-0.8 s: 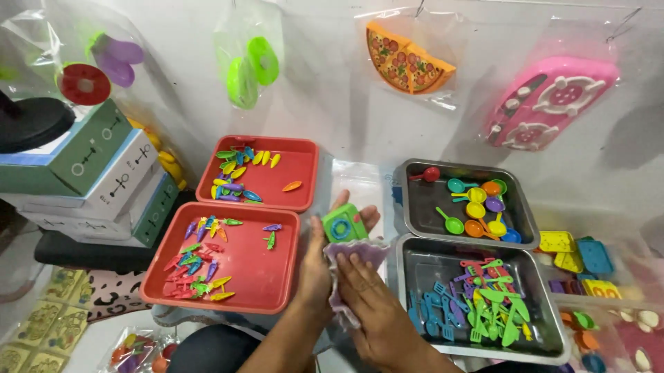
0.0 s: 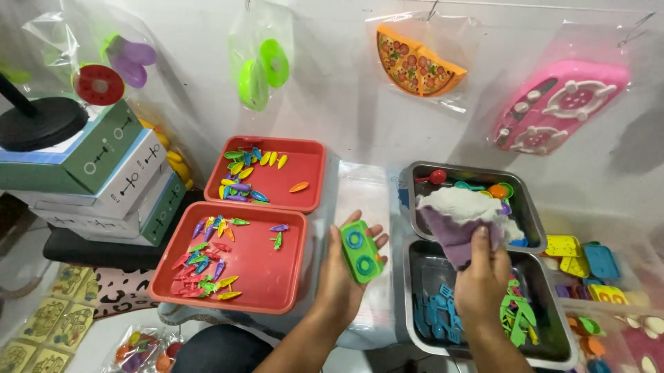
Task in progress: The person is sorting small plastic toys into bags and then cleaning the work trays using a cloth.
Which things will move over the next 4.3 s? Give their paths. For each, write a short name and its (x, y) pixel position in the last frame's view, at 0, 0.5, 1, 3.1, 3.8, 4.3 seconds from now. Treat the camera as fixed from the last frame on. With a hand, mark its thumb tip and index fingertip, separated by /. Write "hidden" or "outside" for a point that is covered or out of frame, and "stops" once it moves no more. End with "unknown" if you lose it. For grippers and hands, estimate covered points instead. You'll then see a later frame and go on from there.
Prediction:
green toy stove: (360, 252) (354, 251) (347, 249) (376, 250) stops
purple and white cloth: (464, 220) (368, 249) (371, 247) (351, 235) (416, 221) (402, 239)
small purple toy cup: hidden hidden hidden outside (527, 262) (413, 245)
left hand: (332, 225)/(359, 210) (349, 254)/(371, 242) (321, 225)/(356, 207) (338, 232)/(342, 225) (407, 226)/(412, 227) (403, 247)/(414, 242)
right hand: (486, 237)/(475, 226) (369, 292)/(368, 242) (384, 292)/(366, 245) outside (531, 278)/(535, 249) (416, 261)/(420, 235)

